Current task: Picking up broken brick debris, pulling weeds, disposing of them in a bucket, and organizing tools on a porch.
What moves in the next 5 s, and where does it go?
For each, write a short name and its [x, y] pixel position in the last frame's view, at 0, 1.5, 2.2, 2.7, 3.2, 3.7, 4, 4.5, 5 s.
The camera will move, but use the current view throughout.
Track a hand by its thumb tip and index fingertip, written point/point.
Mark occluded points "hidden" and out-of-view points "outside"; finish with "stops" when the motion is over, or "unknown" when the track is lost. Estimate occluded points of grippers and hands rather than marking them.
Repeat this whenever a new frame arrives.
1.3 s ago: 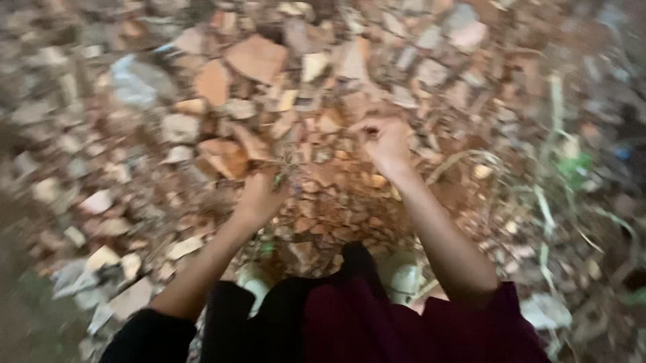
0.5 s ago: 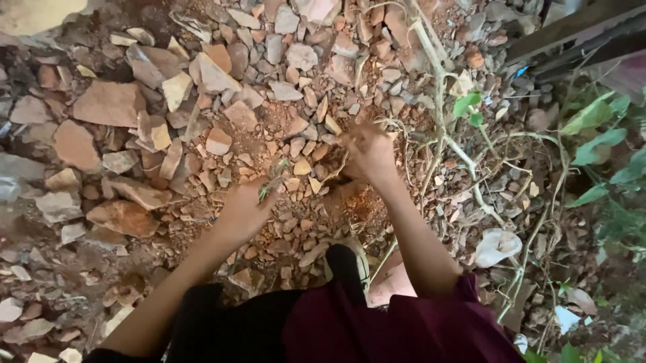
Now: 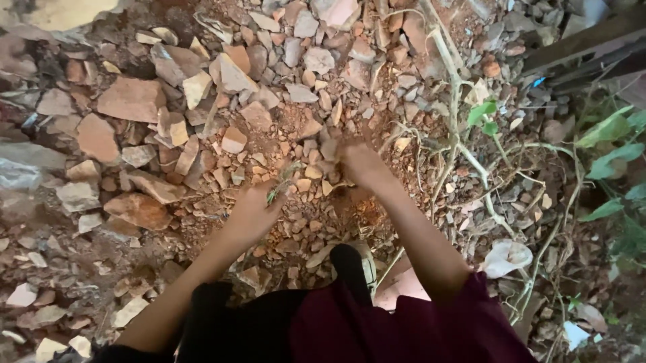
bunch of pulled weeds: [275, 192] [277, 174] [283, 184] [274, 181] [229, 188] [184, 210] [197, 205] [234, 194] [226, 211]
square reddish brick slab: [356, 75] [359, 61] [354, 73] [362, 62] [312, 76] [174, 48] [171, 41] stops
small rounded grey stone: [319, 61] [319, 61] [319, 61] [319, 61] [319, 61] [319, 61] [319, 61] [319, 61] [309, 74]
left hand: [284, 196]/[279, 193] [285, 181]/[280, 180] [293, 186]/[291, 183] [283, 183]/[278, 183] [240, 187]/[236, 180] [197, 205]/[189, 206] [209, 200]/[204, 196] [246, 190]/[238, 185] [236, 210]/[231, 215]
right hand: [353, 162]/[336, 151] [354, 91]/[345, 61] [344, 116]/[354, 70] [343, 84]/[365, 69] [308, 92]/[331, 93] [220, 73]/[203, 61] [273, 102]/[278, 75] [328, 105]/[323, 87] [303, 108]/[301, 85]

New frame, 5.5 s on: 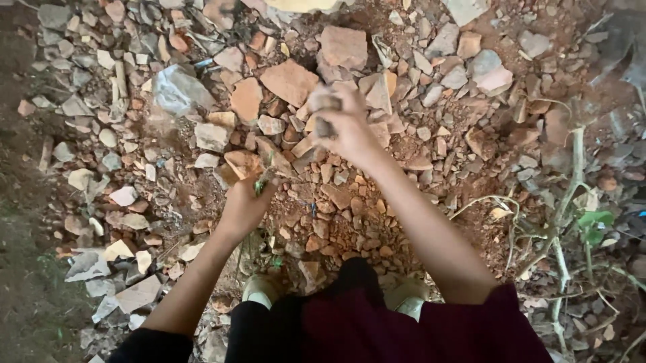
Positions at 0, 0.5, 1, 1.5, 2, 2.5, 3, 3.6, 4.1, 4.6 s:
bunch of pulled weeds: [260, 185] [224, 184] [147, 260] [128, 299] [130, 309] [135, 318] [159, 288] [167, 281] [222, 243] [245, 210]
small rounded grey stone: [322, 100] [277, 96] stops
oblong cream stone: [192, 251] [192, 251] [192, 251] [192, 251] [192, 251] [204, 241] [179, 111] [212, 101] stops
left hand: [275, 182]/[266, 189] [239, 181]/[236, 180] [161, 253]/[168, 259] [140, 285]/[151, 282] [139, 293]/[151, 308] [143, 302]/[156, 318] [169, 274]/[175, 295] [180, 268]/[186, 266] [236, 233]/[232, 247] [260, 204]/[257, 214]
right hand: [311, 144]/[315, 119] [303, 201]/[301, 192] [250, 243]/[229, 248] [207, 142]/[202, 127] [208, 252]/[184, 235] [214, 243]/[181, 250] [187, 155]/[140, 129] [268, 218]/[250, 212] [324, 193]/[327, 163] [339, 207]/[337, 186]

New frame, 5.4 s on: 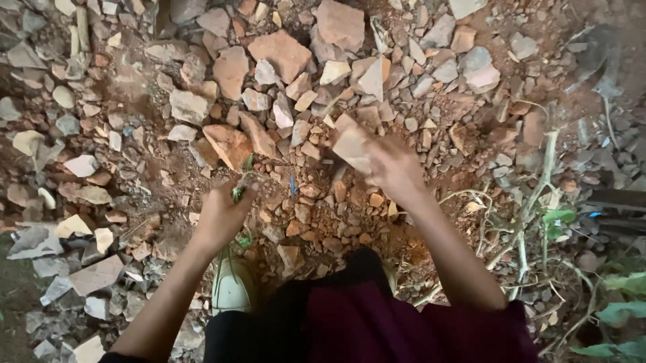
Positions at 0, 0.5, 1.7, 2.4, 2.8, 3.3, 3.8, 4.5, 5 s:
bunch of pulled weeds: [238, 192] [241, 188] [131, 282] [188, 238] [254, 207] [256, 204] [276, 202] [270, 197] [261, 198]
large long tile fragment: [353, 144] [358, 141] [125, 97] [141, 96] stops
left hand: [254, 189]/[245, 188] [258, 187]/[241, 181] [144, 273]/[150, 289] [203, 229]/[196, 237] [268, 206]/[256, 209] [272, 203]/[255, 210] [294, 201]/[278, 206] [291, 196]/[278, 200] [279, 197]/[271, 199]
right hand: [366, 157]/[360, 154] [391, 143]/[392, 134] [154, 142]/[133, 131] [295, 149]/[290, 146] [376, 157]/[394, 133] [343, 197]/[325, 180] [397, 175]/[395, 156] [299, 247]/[286, 223] [295, 277]/[270, 258]

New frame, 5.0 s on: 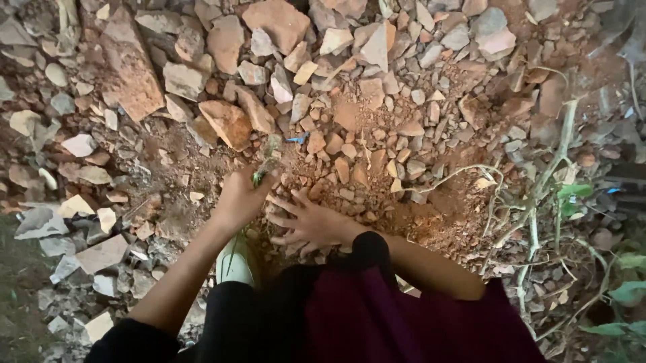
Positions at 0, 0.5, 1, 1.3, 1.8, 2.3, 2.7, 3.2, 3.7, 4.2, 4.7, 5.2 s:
bunch of pulled weeds: [258, 176] [253, 177] [233, 169] [202, 164] [203, 153] [266, 108] [332, 74] [356, 70] [343, 61] [372, 64] [367, 71] [391, 51]
pink and grey tile piece: [495, 34] [495, 34] [495, 34] [495, 34] [495, 34] [495, 34] [489, 37] [439, 48] [375, 45] [375, 45] [376, 42] [356, 78]
left hand: [276, 175]/[269, 177] [270, 175]/[255, 186] [248, 166]/[245, 180] [219, 160]/[217, 164] [216, 152]/[216, 144] [289, 112]/[295, 106] [342, 84]/[332, 78] [368, 73]/[354, 68] [359, 65]/[345, 62] [366, 73]/[373, 41] [355, 71]/[363, 42] [338, 74]/[341, 71]
right hand: [295, 256]/[269, 237] [299, 203]/[265, 200] [290, 192]/[272, 194] [268, 140]/[253, 125] [319, 140]/[305, 115] [404, 126]/[422, 97] [467, 79]/[469, 39] [432, 39]/[436, 22] outside [438, 42]/[425, 13] [519, 14]/outside [485, 77]/[525, 31]

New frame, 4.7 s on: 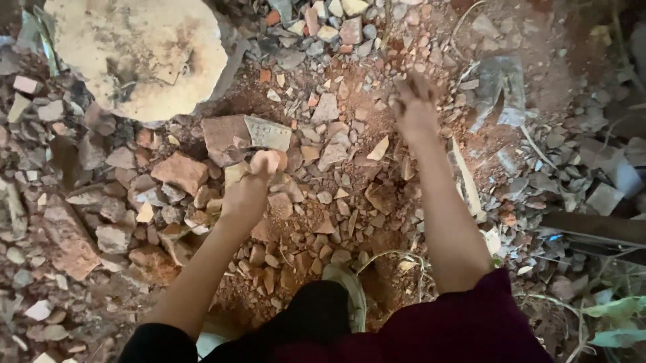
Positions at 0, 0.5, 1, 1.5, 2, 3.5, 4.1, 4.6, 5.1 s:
bunch of pulled weeds: [271, 182] [280, 167] [291, 150] [304, 131] [320, 147] [320, 145] [318, 149] [301, 155] [285, 171]
pink and grey tile piece: [265, 162] [267, 185] [279, 210] [279, 210] [279, 210] [279, 210] [279, 210] [279, 210] hidden
pointed reddish brick shard: hidden hidden [412, 150] [391, 166] hidden hidden hidden [377, 156] [295, 146]
left hand: [257, 187]/[262, 158] [255, 181]/[260, 174] [304, 170]/[300, 168] [300, 138]/[318, 113] [321, 153]/[317, 147] [323, 150]/[337, 128] [321, 155]/[328, 132] [299, 164]/[311, 140] [279, 180]/[289, 159]
right hand: [393, 104]/[394, 81] [372, 170]/[397, 123] [375, 189]/[407, 137] [396, 176]/[396, 169] [401, 214]/[391, 199] [449, 185]/[470, 151] [419, 186]/[457, 154] [384, 173]/[381, 168] [374, 174]/[371, 170]

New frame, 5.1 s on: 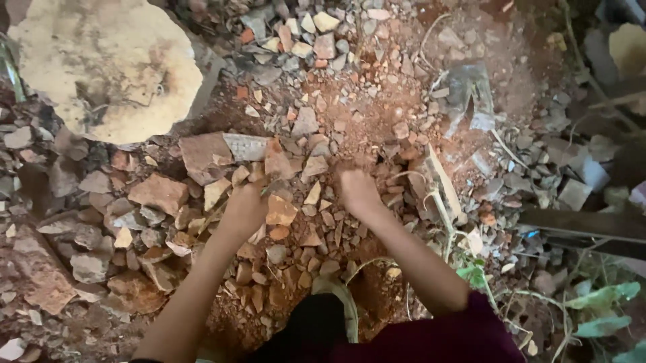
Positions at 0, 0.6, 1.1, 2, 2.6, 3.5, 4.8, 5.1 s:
bunch of pulled weeds: [266, 190] [262, 196] [230, 205] [144, 231] [211, 142] [258, 108] [248, 117] [246, 110]
left hand: [261, 199]/[269, 177] [255, 206]/[262, 187] [244, 261]/[242, 253] [137, 246]/[160, 215] [203, 154]/[212, 129] [252, 116]/[259, 100] [249, 118]/[251, 112] [246, 115]/[248, 105]
right hand: [356, 186]/[353, 182] [321, 172]/[322, 138] [263, 211]/[259, 178] [272, 198]/[269, 158] [307, 69]/[311, 36] [316, 77]/[294, 47] [290, 56]/[286, 47] [277, 48]/[286, 37]

